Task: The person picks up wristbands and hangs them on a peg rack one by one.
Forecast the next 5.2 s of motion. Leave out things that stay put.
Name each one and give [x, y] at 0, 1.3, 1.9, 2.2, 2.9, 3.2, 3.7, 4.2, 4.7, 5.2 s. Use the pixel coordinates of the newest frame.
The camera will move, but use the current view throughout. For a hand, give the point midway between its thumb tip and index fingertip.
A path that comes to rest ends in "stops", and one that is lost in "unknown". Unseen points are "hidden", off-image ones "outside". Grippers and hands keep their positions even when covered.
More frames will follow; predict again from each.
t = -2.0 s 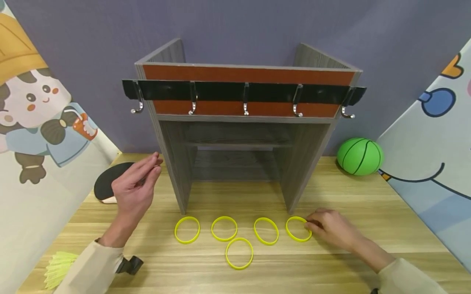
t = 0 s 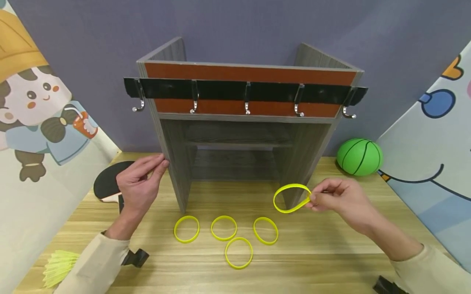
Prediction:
yellow wristband: [292, 198] [210, 150] [168, 136] [150, 126] [146, 122] [146, 123] [148, 125] stops
right hand: [315, 200] [237, 153] [196, 141] [181, 134] [170, 131] [170, 135] [168, 137] [173, 140] [201, 159] [241, 199]

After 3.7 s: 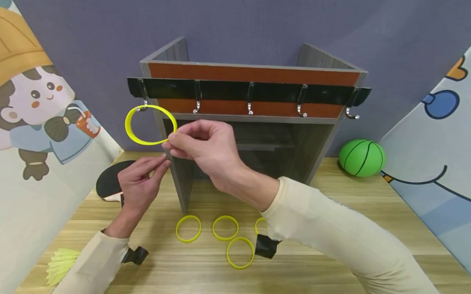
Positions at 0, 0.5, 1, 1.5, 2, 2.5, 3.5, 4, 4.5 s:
right hand: [171, 137] [176, 140] [203, 159] [244, 199] [270, 220] [279, 230] [285, 231] [280, 232] [280, 234]

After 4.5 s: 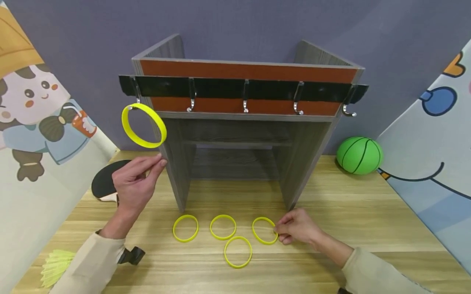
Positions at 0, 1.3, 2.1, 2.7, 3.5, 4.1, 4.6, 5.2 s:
yellow wristband: [265, 230] [266, 218] [258, 194] [244, 178] [214, 158] [197, 130] [191, 125] [190, 127]
right hand: [277, 232] [282, 221] [274, 197] [260, 177] [233, 156] [218, 133] [212, 127] [209, 132]

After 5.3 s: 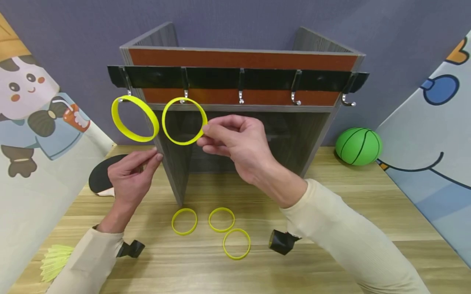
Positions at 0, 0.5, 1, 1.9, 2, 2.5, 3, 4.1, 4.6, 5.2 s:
yellow wristband: [236, 243] [236, 243] [236, 243] [236, 243] [236, 243] [236, 243] [236, 243] [236, 245] [236, 246] [241, 255]
right hand: [205, 126] [204, 134] [213, 162] [239, 226] [243, 230] [254, 244] [256, 245] [250, 242] [249, 244] [252, 246]

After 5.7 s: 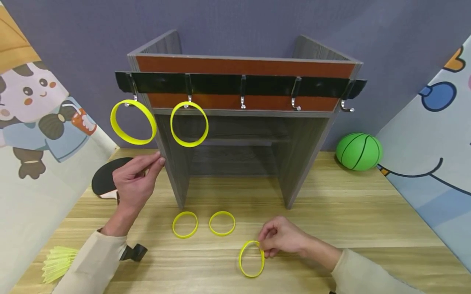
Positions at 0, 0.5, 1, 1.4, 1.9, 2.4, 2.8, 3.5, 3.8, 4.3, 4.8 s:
yellow wristband: [252, 259] [261, 246] [264, 230] [262, 212] [259, 190] [258, 170] [253, 152] [253, 130] [251, 121] [249, 118] [242, 121]
right hand: [262, 250] [272, 239] [276, 224] [277, 207] [275, 189] [274, 168] [270, 152] [269, 130] [267, 122] [263, 119] [259, 121]

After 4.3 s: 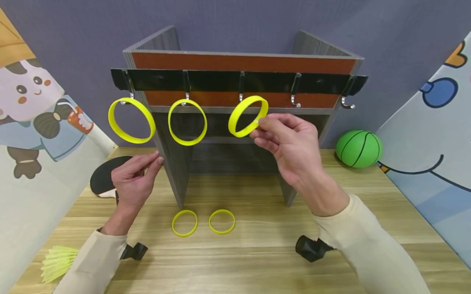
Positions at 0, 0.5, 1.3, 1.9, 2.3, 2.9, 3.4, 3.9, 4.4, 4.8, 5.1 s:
yellow wristband: [248, 116] [241, 119] stops
right hand: [262, 117] [259, 118] [259, 127] [266, 147] [270, 163] [260, 185] [250, 201] [239, 219] [237, 232] [237, 235] [235, 229]

